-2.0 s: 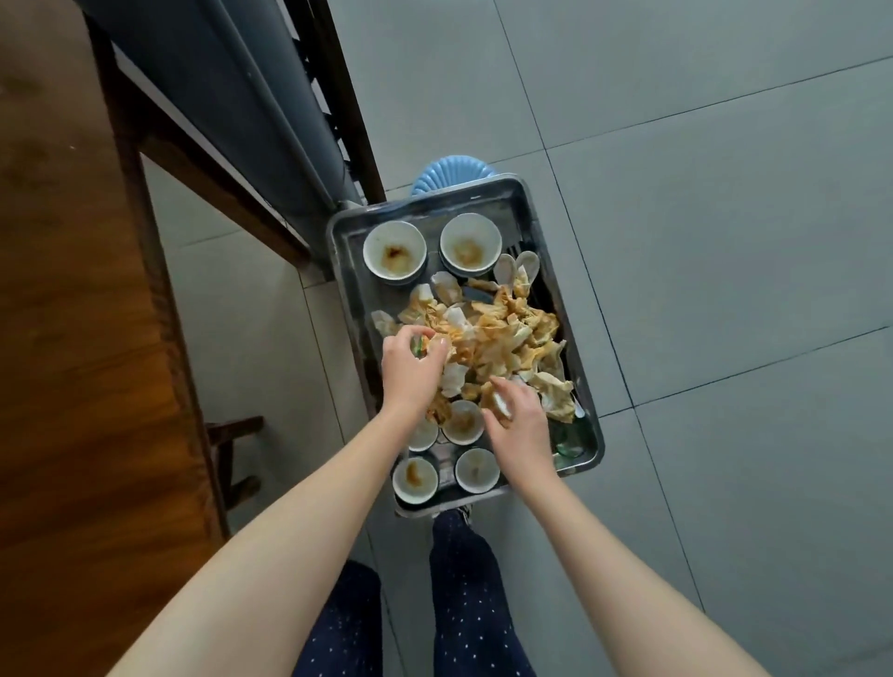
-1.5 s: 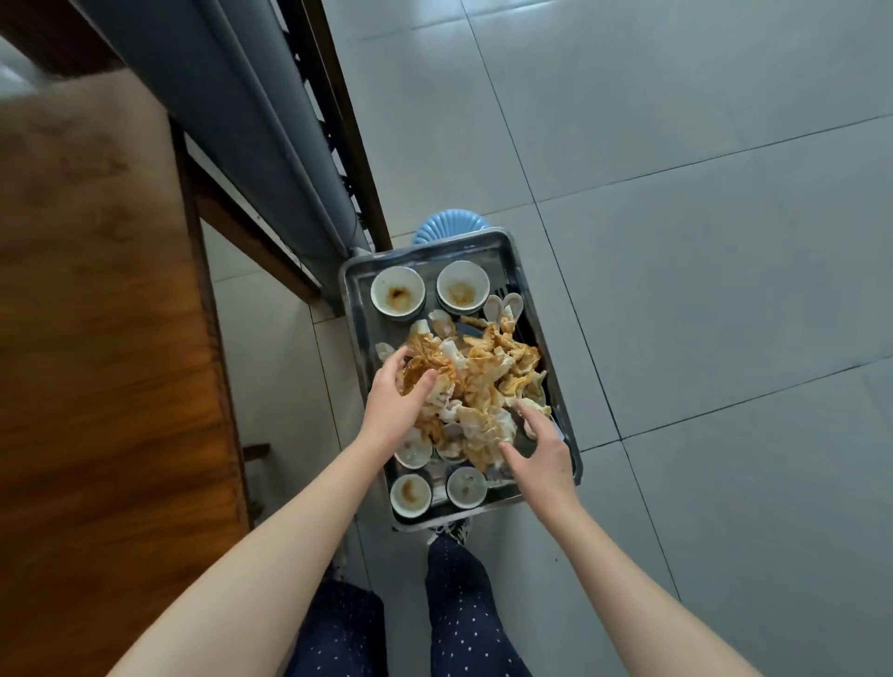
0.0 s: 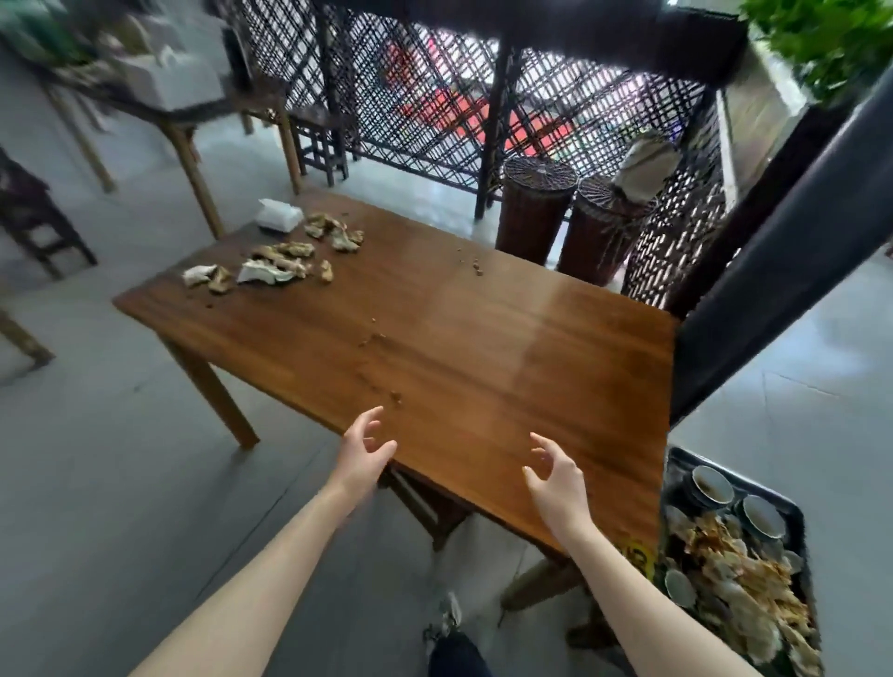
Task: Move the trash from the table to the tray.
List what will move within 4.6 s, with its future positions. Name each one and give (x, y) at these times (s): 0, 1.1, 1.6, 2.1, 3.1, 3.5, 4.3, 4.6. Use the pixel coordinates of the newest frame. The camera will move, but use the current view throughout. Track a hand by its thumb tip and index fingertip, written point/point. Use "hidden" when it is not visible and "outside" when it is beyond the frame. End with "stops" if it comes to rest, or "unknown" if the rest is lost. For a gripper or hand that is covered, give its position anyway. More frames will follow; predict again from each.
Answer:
twisted stained tissue scraps: (310, 269) (310, 269) (310, 269) (310, 269) (310, 269) (288, 283) (297, 297) (317, 288)
left hand: (394, 441)/(382, 408) (200, 308)/(188, 293) (187, 258)/(190, 246) (215, 247)/(220, 237) (217, 248)/(220, 241) (207, 252)/(212, 248) (229, 263)/(235, 252) (252, 273)/(263, 258)
right hand: (524, 468)/(534, 432) (320, 306)/(321, 291) (291, 268)/(302, 258) (288, 270)/(303, 261) (272, 285)/(292, 262) (288, 280)/(293, 272) (297, 295)/(297, 287) (310, 286)/(312, 277)

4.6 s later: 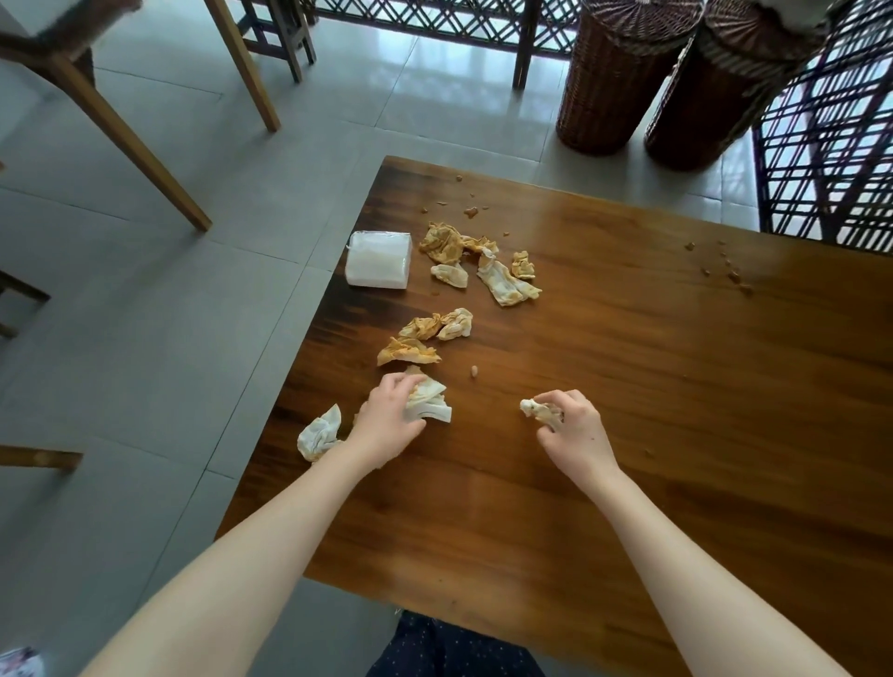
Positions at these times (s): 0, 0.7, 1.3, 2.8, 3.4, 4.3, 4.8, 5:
twisted stained tissue scraps: (541, 412) (566, 423) (590, 431) outside outside outside outside outside
large white crumpled napkin: (426, 398) (457, 391) (485, 397) (729, 577) outside outside outside outside
left hand: (426, 415)/(425, 372) (454, 385)/(467, 371) (479, 389)/(495, 372) (785, 601)/(800, 575) outside outside outside outside
right hand: (545, 425)/(535, 400) (573, 437)/(567, 410) (597, 444)/(593, 417) outside outside outside outside outside

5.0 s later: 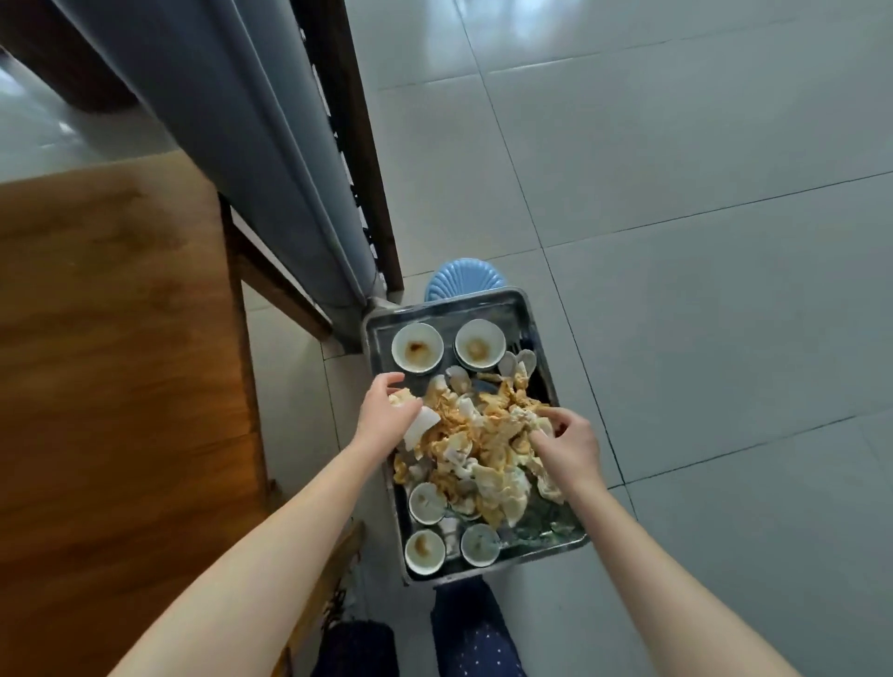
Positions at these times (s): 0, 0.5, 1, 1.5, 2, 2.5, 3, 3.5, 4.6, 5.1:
twisted stained tissue scraps: (534, 423) (530, 377) (529, 382) (529, 382) hidden hidden hidden hidden hidden hidden
large white crumpled napkin: (414, 416) (448, 387) (449, 392) (449, 392) (449, 392) hidden hidden hidden hidden hidden
left hand: (420, 399)/(404, 374) (461, 379)/(440, 364) (426, 402)/(407, 383) (303, 523)/(288, 475) outside outside outside outside outside outside
right hand: (532, 433)/(535, 411) (531, 384)/(534, 365) (523, 413)/(519, 388) (472, 496)/(469, 457) outside outside outside outside outside outside

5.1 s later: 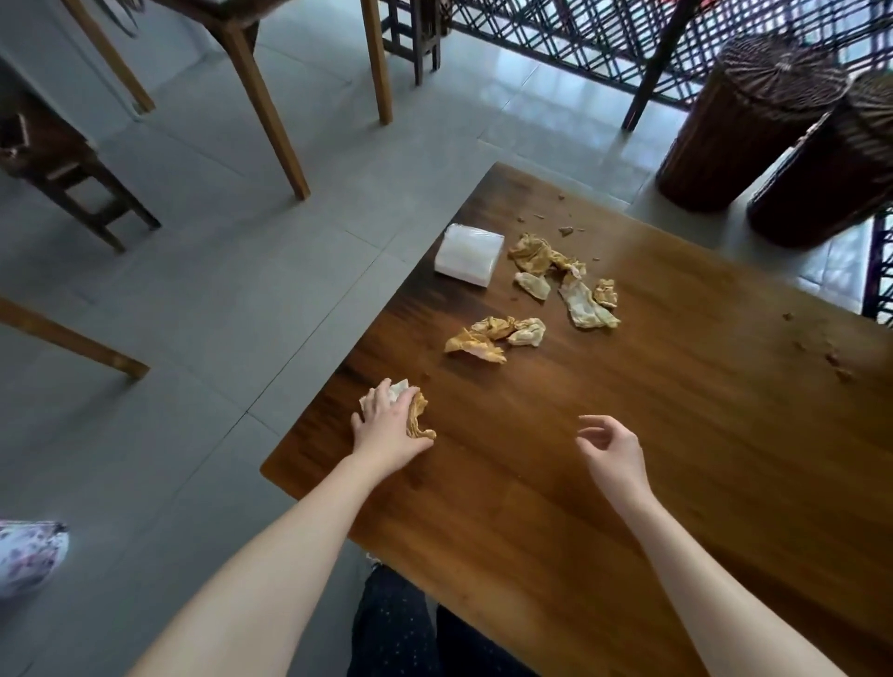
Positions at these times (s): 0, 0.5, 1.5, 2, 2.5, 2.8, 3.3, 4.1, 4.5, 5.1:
white and orange tissue bunch: (412, 408) (409, 382) (387, 320) (448, 361) (541, 474) (668, 610) (724, 671) (671, 655) outside outside
orange-stained tissue bunch: (494, 338) (494, 338) (470, 342) (543, 403) (681, 567) outside outside outside outside outside
left hand: (436, 434)/(415, 384) (412, 387)/(411, 374) (389, 273)/(390, 300) (477, 330)/(482, 333) (597, 452)/(588, 469) (755, 617)/(737, 637) outside outside outside outside
right hand: (582, 440)/(579, 420) (552, 404)/(553, 385) (466, 340)/(475, 325) (541, 398)/(542, 389) (688, 558)/(699, 543) outside outside outside outside outside

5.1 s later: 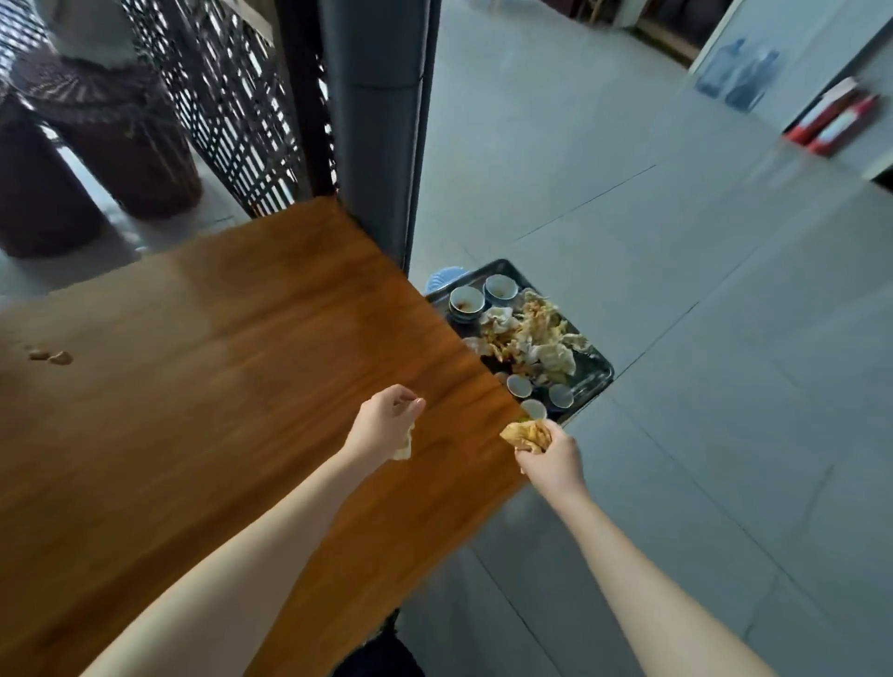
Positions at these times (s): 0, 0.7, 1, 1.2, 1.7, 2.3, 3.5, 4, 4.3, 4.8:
white and orange tissue bunch: (405, 442) (509, 349) (525, 362) (523, 372) (531, 379) (531, 379) (531, 379) hidden hidden hidden
orange-stained tissue bunch: (526, 436) (604, 338) (597, 330) (597, 330) (568, 299) (540, 290) hidden hidden hidden hidden
left hand: (420, 398)/(419, 401) (535, 327)/(521, 314) (545, 334)/(527, 325) (550, 341)/(524, 342) (531, 336)/(509, 334) (513, 308)/(489, 299) outside/(310, 663) outside outside outside
right hand: (518, 450)/(520, 434) (601, 351)/(599, 336) (596, 341)/(591, 332) (595, 339)/(591, 331) (567, 308)/(562, 300) (546, 302)/(538, 284) (446, 525)/(426, 502) (245, 671)/(220, 637) outside outside

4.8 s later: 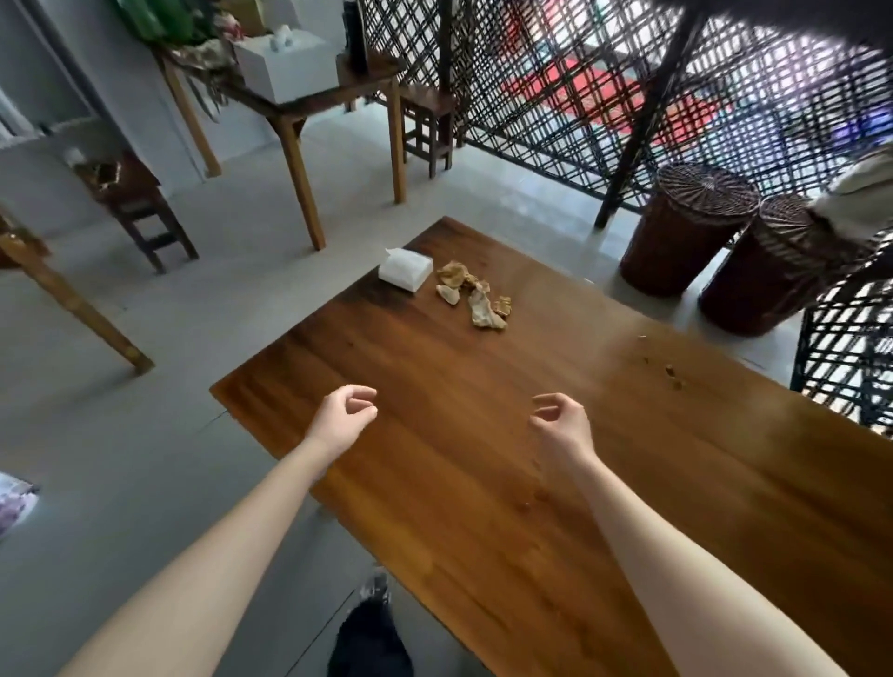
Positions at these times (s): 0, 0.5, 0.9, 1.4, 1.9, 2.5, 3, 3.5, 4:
brown-stained tissue clump: (453, 278) (453, 278) (453, 278) (462, 283) (464, 310) (444, 300) (428, 316) (438, 334) (413, 328)
pale stained napkin: (487, 310) (487, 310) (487, 310) (481, 311) (497, 343) (487, 320) (460, 316) (476, 335) (486, 362)
left hand: (373, 409)/(376, 396) (417, 302)/(424, 295) (439, 293)/(456, 270) (461, 302)/(476, 287) (456, 301)/(461, 309) (448, 285)/(436, 298) (432, 322)/(437, 311) (439, 346)/(454, 325) (432, 335)/(443, 324)
right hand: (532, 421)/(531, 404) (502, 355)/(508, 346) (486, 321)/(504, 309) (482, 319)/(485, 309) (497, 348)/(501, 338) (487, 325)/(491, 315) (459, 326)/(468, 309) (479, 340)/(484, 328) (484, 373)/(493, 356)

